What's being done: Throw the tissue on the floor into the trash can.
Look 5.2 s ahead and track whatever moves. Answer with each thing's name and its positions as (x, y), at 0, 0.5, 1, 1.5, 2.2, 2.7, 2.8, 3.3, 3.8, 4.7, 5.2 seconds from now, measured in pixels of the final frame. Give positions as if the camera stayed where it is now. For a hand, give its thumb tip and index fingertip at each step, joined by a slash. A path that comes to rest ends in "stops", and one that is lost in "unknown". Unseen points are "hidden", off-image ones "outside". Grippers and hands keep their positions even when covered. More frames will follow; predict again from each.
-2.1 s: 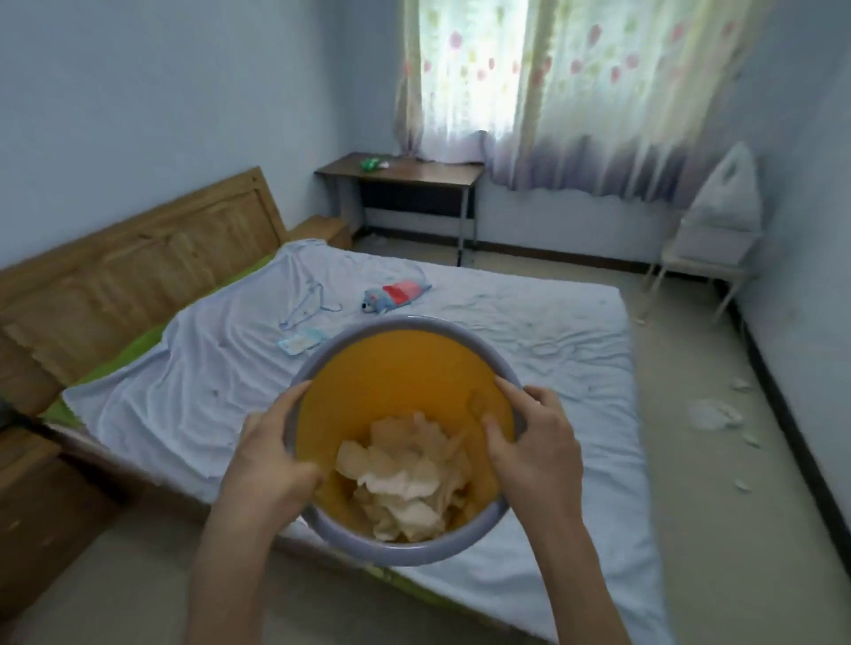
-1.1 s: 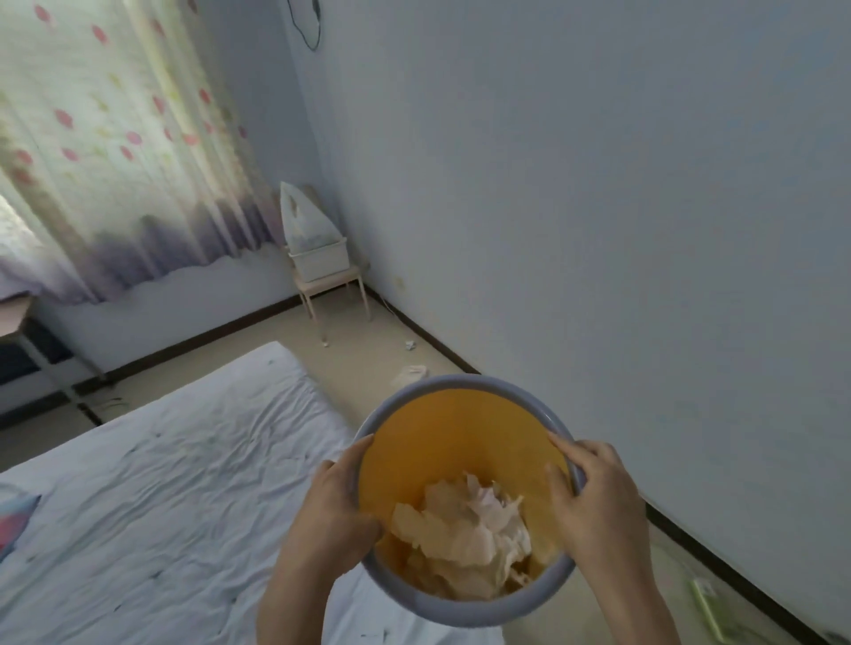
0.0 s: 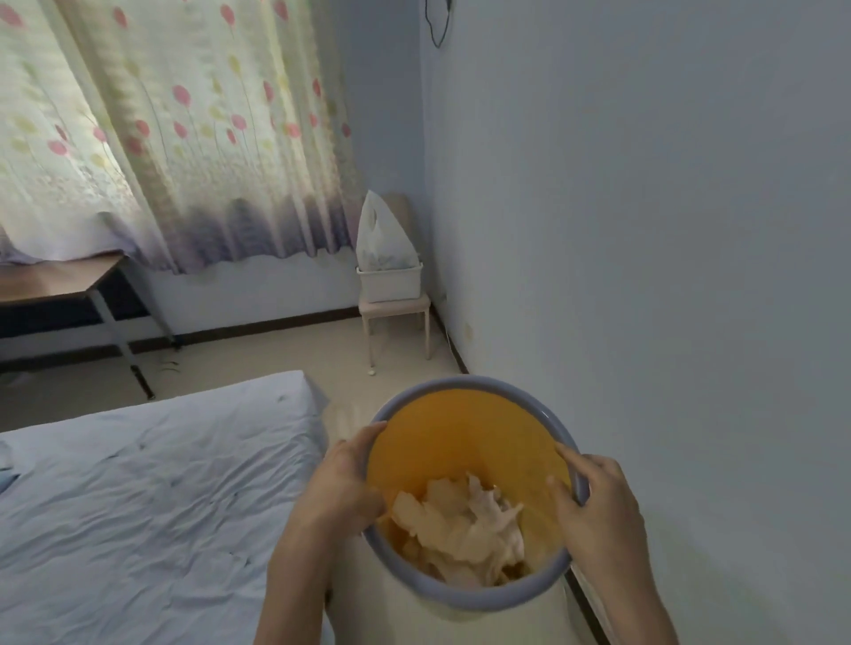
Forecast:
yellow trash can with gray rim: (471, 492) (376, 389) (333, 294) (329, 287) (354, 360) (365, 395) stops
left hand: (380, 500)/(384, 414) (314, 395)/(310, 349) (294, 291)/(278, 263) (295, 284)/(285, 264) (334, 360)/(326, 348) (349, 396)/(339, 384) (351, 394)/(339, 385) (348, 325)/(340, 320) (355, 228)/(344, 221) (409, 251)/(394, 230) (415, 298)/(397, 274)
right hand: (553, 470)/(560, 439) (420, 352)/(423, 334) (364, 264)/(364, 254) (352, 258)/(353, 254) (372, 350)/(368, 338) (385, 389)/(383, 376) (385, 389)/(383, 376) (373, 340)/(378, 343) (380, 233)/(392, 225) (441, 239)/(446, 225) (466, 282)/(471, 263)

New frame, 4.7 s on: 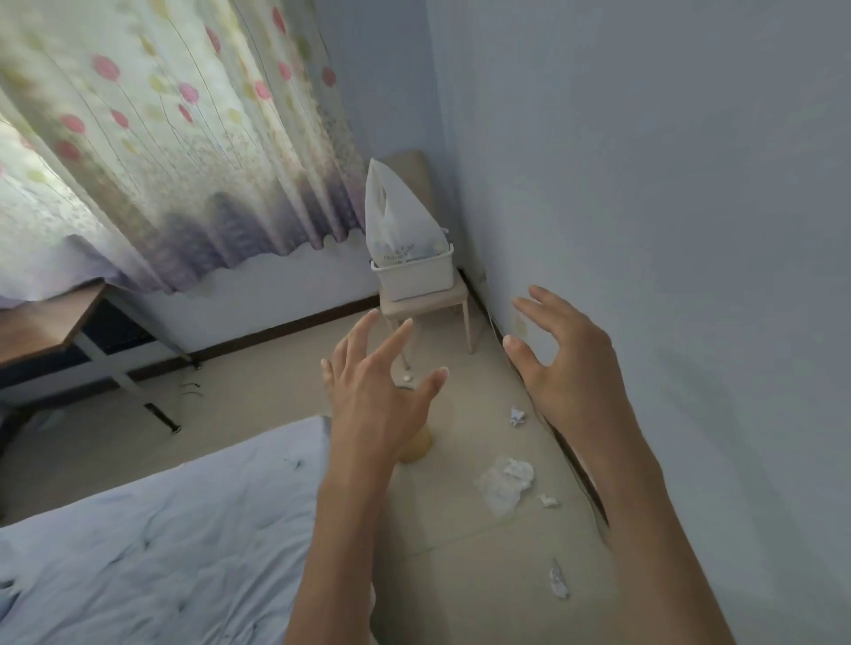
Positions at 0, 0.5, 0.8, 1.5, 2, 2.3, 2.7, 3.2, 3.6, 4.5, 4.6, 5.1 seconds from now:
large flat white tissue: (501, 488) (501, 488) (501, 488) (501, 488) (501, 488) (501, 488) (501, 488) (501, 488) (504, 483) (501, 521) (502, 522) (498, 514)
crumpled lined paper ball: (558, 580) (558, 580) (558, 580) (558, 580) (558, 580) (558, 580) (558, 580) (558, 580) (554, 571) (550, 552) (547, 546) (538, 522)
loosely folded white tissue: hidden hidden hidden hidden (519, 469) (519, 469) (519, 469) (519, 469) (519, 469) (516, 510) (516, 514) (521, 524)
left hand: (446, 365)/(410, 314) (475, 529)/(428, 454) outside/(501, 557) (546, 470)/(521, 425) (507, 492)/(499, 467) (514, 520)/(506, 497) (515, 532)/(505, 509) (515, 503)/(505, 480) (512, 503)/(501, 481) (492, 525)/(489, 516) (493, 524)/(488, 515) (491, 511)/(488, 503)
right hand: (510, 336)/(516, 296) (597, 490)/(601, 425) (720, 639)/(713, 554) (635, 462)/(627, 422) (559, 494)/(557, 473) (561, 532)/(559, 512) (560, 571)/(559, 551) (550, 592)/(544, 557) (551, 577)/(543, 545) (547, 555)/(546, 545) (543, 548)/(542, 538) (533, 524)/(533, 510)

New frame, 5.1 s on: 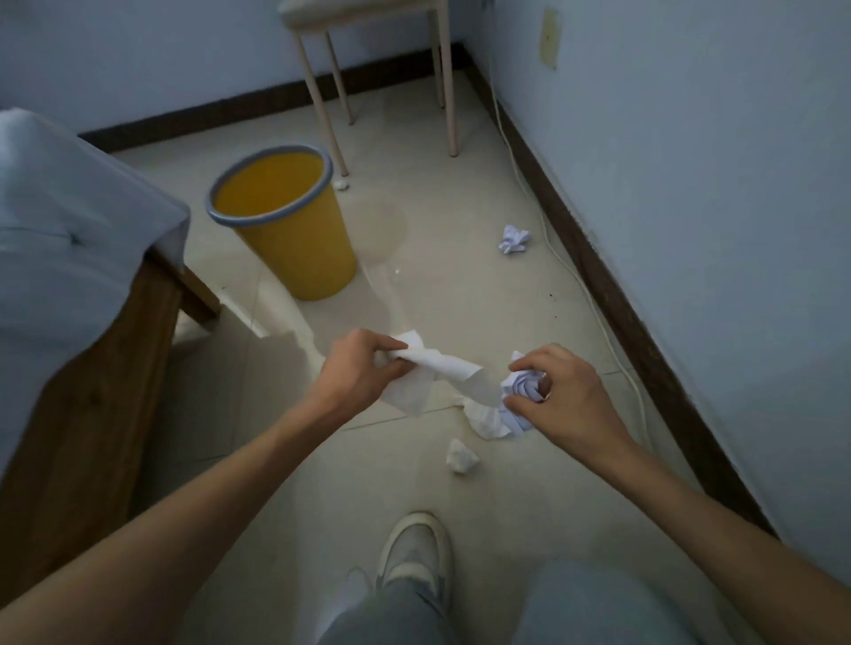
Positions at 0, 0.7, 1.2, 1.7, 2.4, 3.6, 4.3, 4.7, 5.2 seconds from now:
large flat white tissue: (425, 368) (374, 308) (385, 270) (327, 188) (306, 142) (190, 30) (242, 163) hidden hidden
crumpled lined paper ball: (523, 394) (617, 317) (585, 297) (492, 223) (409, 143) (333, 141) (294, 169) hidden hidden
left hand: (408, 357)/(406, 344) (346, 288)/(337, 286) (347, 250)/(350, 244) (303, 169)/(303, 144) (310, 150)/(310, 130) (157, 0)/outside (244, 168)/(234, 154) (275, 185)/(255, 159) (373, 176)/(365, 129)
right hand: (508, 398)/(515, 368) (591, 314)/(619, 268) (563, 295)/(589, 246) (472, 226)/(496, 177) (401, 152)/(415, 113) (324, 143)/(345, 126) (293, 170)/(301, 153) (283, 162)/(286, 133) (383, 150)/(380, 111)

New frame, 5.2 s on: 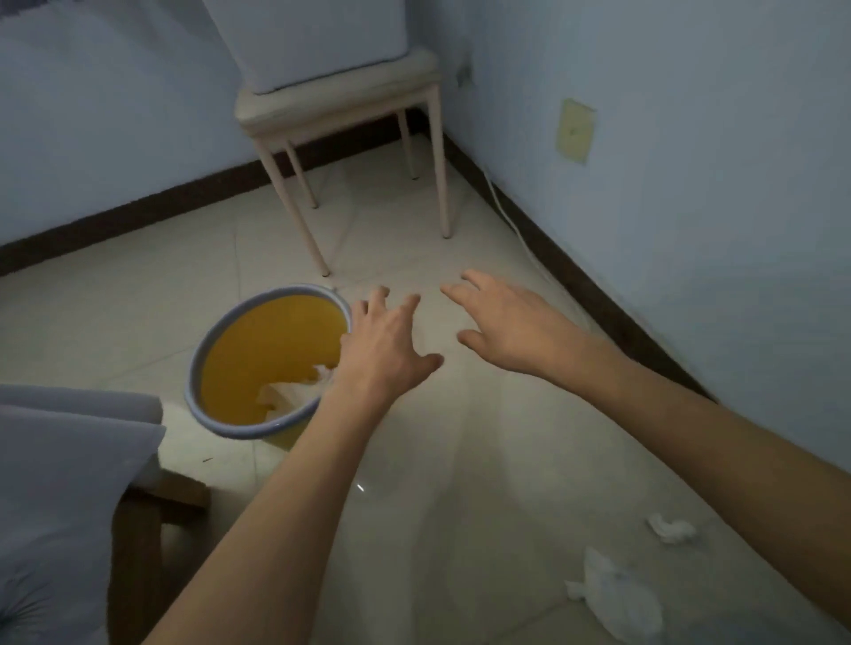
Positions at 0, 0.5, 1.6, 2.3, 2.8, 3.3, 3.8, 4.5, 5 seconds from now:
small twisted white tissue: (672, 529) (672, 529) (654, 562) (713, 577) (701, 495) (712, 304) (433, 300) (304, 353) (311, 362)
loosely folded white tissue: (618, 598) (618, 598) (647, 623) (607, 568) (599, 473) (594, 324) (328, 285) (271, 356) (288, 384)
left hand: (445, 355)/(416, 290) (593, 505)/(587, 426) (634, 635)/(648, 584) (598, 572)/(606, 540) (591, 481)/(603, 452) (587, 322)/(594, 285) (311, 289)/(301, 254) (257, 363)/(249, 341) (281, 378)/(262, 353)
right hand: (461, 329)/(444, 275) (677, 468)/(669, 429) (668, 562)/(665, 550) (711, 576)/(708, 565) (697, 493)/(692, 474) (716, 296)/(697, 286) (429, 290)/(417, 278) (303, 345)/(299, 333) (301, 366)/(302, 329)

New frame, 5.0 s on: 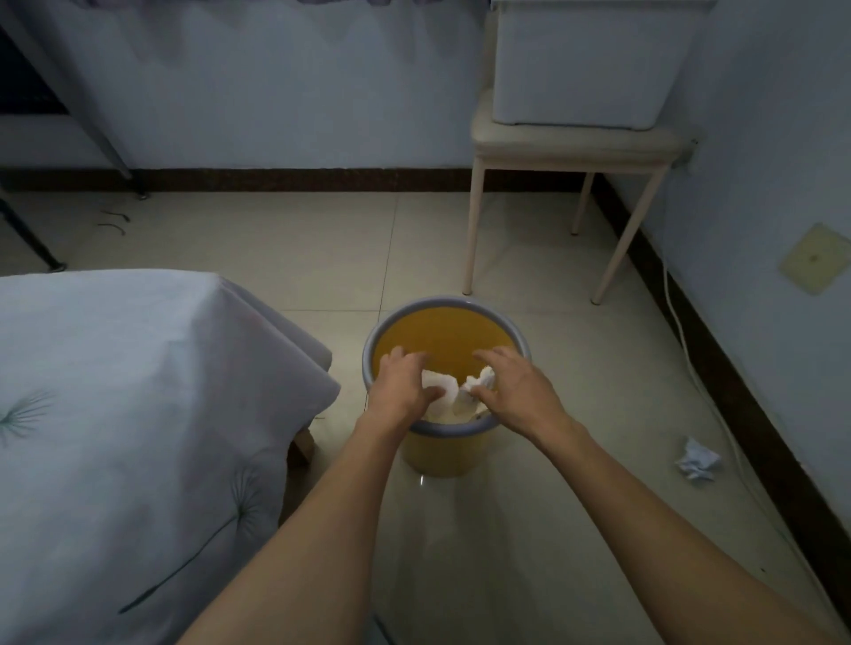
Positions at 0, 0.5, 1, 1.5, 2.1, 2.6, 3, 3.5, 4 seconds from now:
left hand: (442, 383)/(428, 351) (544, 393)/(529, 326) (814, 572)/(848, 479) outside (849, 573)/outside (828, 566)/(835, 465) outside (833, 479)/outside (690, 474)/(707, 444)
right hand: (469, 382)/(478, 347) (552, 392)/(577, 354) outside outside outside outside outside outside outside

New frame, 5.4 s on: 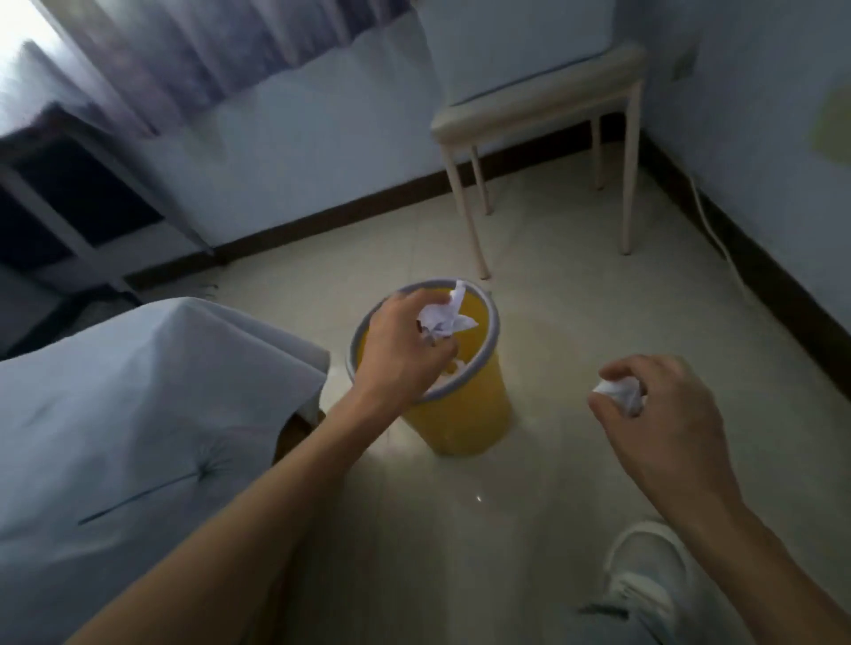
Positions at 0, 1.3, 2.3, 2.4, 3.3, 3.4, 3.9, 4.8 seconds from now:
crumpled lined paper ball: (445, 315) (401, 310) hidden hidden hidden hidden hidden hidden
crumpled white tissue wad: (621, 394) (429, 339) hidden hidden hidden hidden hidden hidden
left hand: (461, 334)/(451, 294) (402, 314)/(406, 287) (357, 255)/(356, 231) (355, 258)/(353, 232) (376, 265)/(370, 224) (379, 269)/(371, 229) (378, 295)/(370, 285) (367, 276)/(354, 243)
right hand: (596, 398)/(601, 380) (420, 323)/(430, 302) (402, 244)/(405, 207) (406, 241)/(409, 204) (472, 253)/(468, 240) (477, 259)/(472, 246) (500, 286)/(495, 270) (492, 306)/(491, 304)

